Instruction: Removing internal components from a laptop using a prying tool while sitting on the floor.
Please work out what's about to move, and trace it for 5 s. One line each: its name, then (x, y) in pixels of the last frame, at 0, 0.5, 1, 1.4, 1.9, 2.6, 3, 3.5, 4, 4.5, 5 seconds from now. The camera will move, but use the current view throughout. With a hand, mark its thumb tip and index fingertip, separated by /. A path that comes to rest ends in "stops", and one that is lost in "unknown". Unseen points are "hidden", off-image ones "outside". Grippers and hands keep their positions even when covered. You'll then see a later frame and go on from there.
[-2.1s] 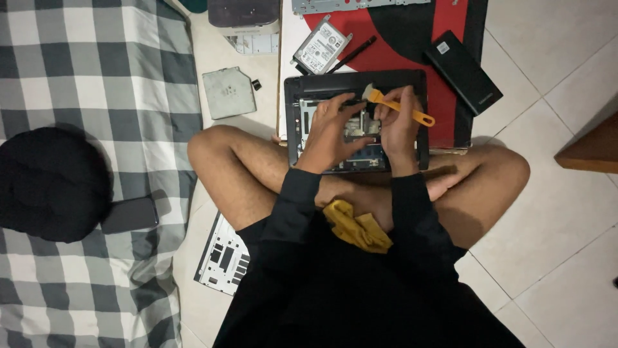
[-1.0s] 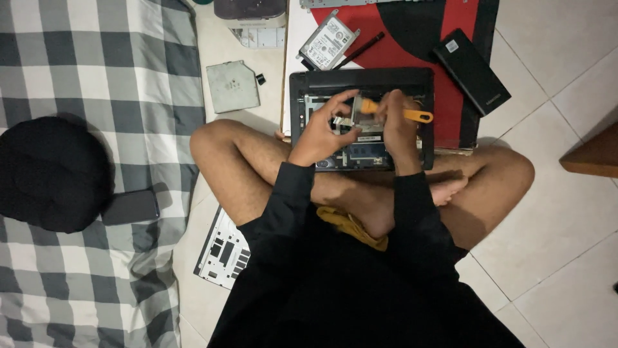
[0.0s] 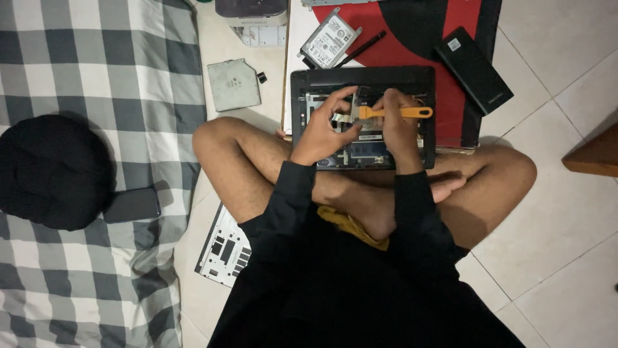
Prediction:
small orange-handled brush: (392, 112) (391, 105) (387, 103) (386, 112) (387, 112) (391, 108) (395, 106) (384, 118) (378, 112) stops
left hand: (358, 126)/(355, 87) (354, 124)/(353, 86) (343, 123)/(348, 83) (344, 122)/(349, 82) (346, 124)/(350, 84) (352, 120)/(349, 83) (354, 123)/(350, 86) (355, 112)/(353, 91) stops
right hand: (389, 89)/(373, 110) (383, 92)/(378, 99) (381, 92)/(374, 105) (382, 94)/(371, 115) (380, 93)/(370, 114) (392, 91)/(375, 112) (398, 86)/(378, 104) (381, 126)/(399, 93) (436, 194)/(434, 179) (448, 178)/(446, 195) (435, 171)/(431, 181)

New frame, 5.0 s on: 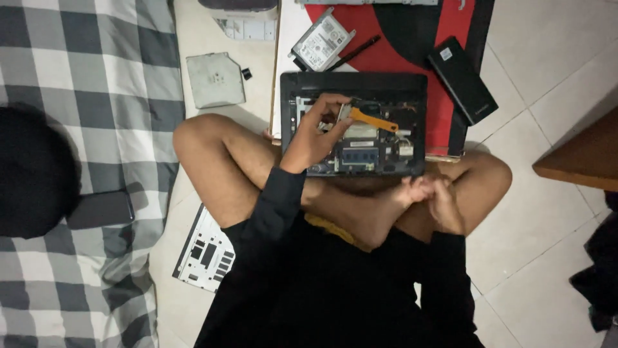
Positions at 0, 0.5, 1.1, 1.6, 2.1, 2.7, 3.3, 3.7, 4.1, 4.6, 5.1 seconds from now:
small orange-handled brush: (370, 120) (363, 115) (374, 96) (372, 104) (373, 103) (375, 99) (371, 107) (379, 103) (374, 106) (376, 104) (379, 103)
small black and silver laptop component: (340, 115) (333, 108) (333, 107) (332, 111) (332, 111) (333, 110) (330, 107) (336, 109) stops
left hand: (348, 121)/(347, 105) (341, 112)/(336, 95) (341, 117)/(337, 88) (342, 120)/(339, 88) (341, 121)/(339, 86) (342, 122)/(336, 85) (342, 119)/(331, 78) (345, 125)/(341, 84) stops
right hand: (421, 178)/(417, 188) (373, 134)/(368, 136) (360, 92)/(356, 92) (360, 99)/(351, 106) (360, 99)/(350, 106) (363, 96)/(354, 99) (361, 98)/(352, 106) (370, 94)/(359, 103) (364, 99)/(352, 112) (370, 95)/(356, 110) (374, 96)/(359, 105)

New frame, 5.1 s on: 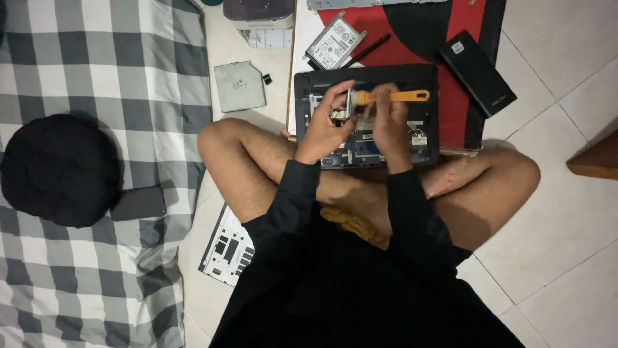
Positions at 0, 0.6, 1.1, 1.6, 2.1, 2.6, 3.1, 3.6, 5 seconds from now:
small orange-handled brush: (390, 97) (394, 94) (396, 94) (412, 92) (389, 95) (392, 96) (390, 98) (391, 99) (387, 103)
small black and silver laptop component: (347, 104) (347, 97) (345, 98) (338, 99) (345, 96) (349, 96) (349, 98) (349, 92) (349, 91)
left hand: (352, 117)/(352, 77) (345, 104)/(352, 84) (343, 99)/(351, 82) (339, 99)/(342, 80) (341, 100)/(340, 85) (344, 102)/(338, 101) (350, 107)/(342, 91) (351, 103)/(345, 82) (347, 104)/(346, 79)
right hand: (384, 90)/(371, 100) (390, 85)/(375, 92) (391, 85)/(377, 96) (410, 83)/(402, 81) (382, 89)/(370, 90) (384, 87)/(373, 89) (385, 88)/(373, 93) (389, 90)/(373, 92) (385, 90)/(365, 102)

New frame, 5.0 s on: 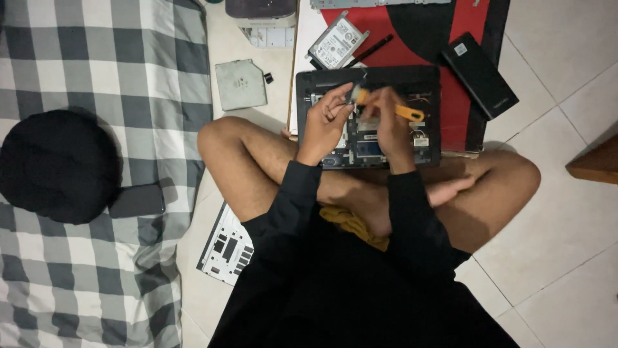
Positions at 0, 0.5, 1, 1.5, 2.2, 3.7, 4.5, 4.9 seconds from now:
right hand: (388, 92)/(368, 103) (382, 95)/(362, 105) (380, 92)/(362, 109) (388, 89)/(369, 105) (385, 93)/(368, 113) (389, 89)/(386, 82) (385, 89)/(373, 92) (391, 89)/(371, 100)

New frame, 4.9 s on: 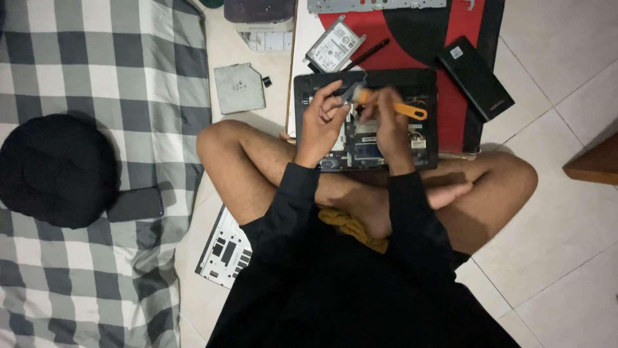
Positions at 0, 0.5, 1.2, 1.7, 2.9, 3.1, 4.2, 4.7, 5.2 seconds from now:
small orange-handled brush: (390, 104) (391, 105) (392, 106) (392, 114) (395, 100) (403, 98) (389, 106) (394, 101) (404, 106)
small black and silver laptop component: (351, 92) (353, 94) (356, 99) (355, 98) (349, 105) (353, 104) (349, 101) (346, 92) (352, 98)
left hand: (345, 107)/(337, 84) (346, 108)/(342, 93) (347, 110)/(351, 102) (344, 108)/(350, 94) (354, 107)/(353, 103) (351, 109)/(358, 103) (348, 111)/(348, 88) (345, 110)/(341, 100) (348, 111)/(343, 112)
right hand: (388, 93)/(369, 104) (388, 94)/(371, 102) (389, 96)/(376, 98) (392, 98)/(371, 112) (381, 93)/(380, 86) (388, 89)/(383, 87) (375, 103)/(367, 108) (382, 100)/(372, 101) (396, 99)/(374, 112)

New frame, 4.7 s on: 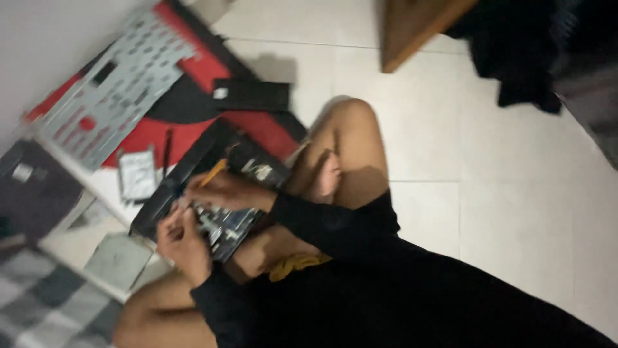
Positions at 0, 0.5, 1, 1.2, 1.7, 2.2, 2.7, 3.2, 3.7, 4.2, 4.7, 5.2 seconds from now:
small black and silver laptop component: (177, 201) (181, 204) (195, 209) (198, 206) (189, 218) (195, 213) (197, 216) (192, 217) stops
left hand: (191, 211)/(180, 209) (189, 215)/(186, 219) (208, 216)/(187, 217) (216, 216)/(174, 196) (204, 214)/(164, 202) (221, 214)/(180, 199) (227, 215)/(184, 195) (217, 215)/(173, 202) (220, 217)/(177, 199) (214, 215)/(168, 197) (214, 217)/(173, 198) (218, 214)/(173, 195)
right hand: (193, 191)/(190, 197) (195, 186)/(197, 205) (194, 181)/(197, 197) (197, 172)/(201, 193) (198, 186)/(197, 195) (190, 182)/(208, 199) (198, 175)/(206, 190) (193, 186)/(210, 204) (198, 189)/(202, 203) (194, 187)/(213, 205) (191, 187)/(209, 205) (182, 190)/(207, 210)

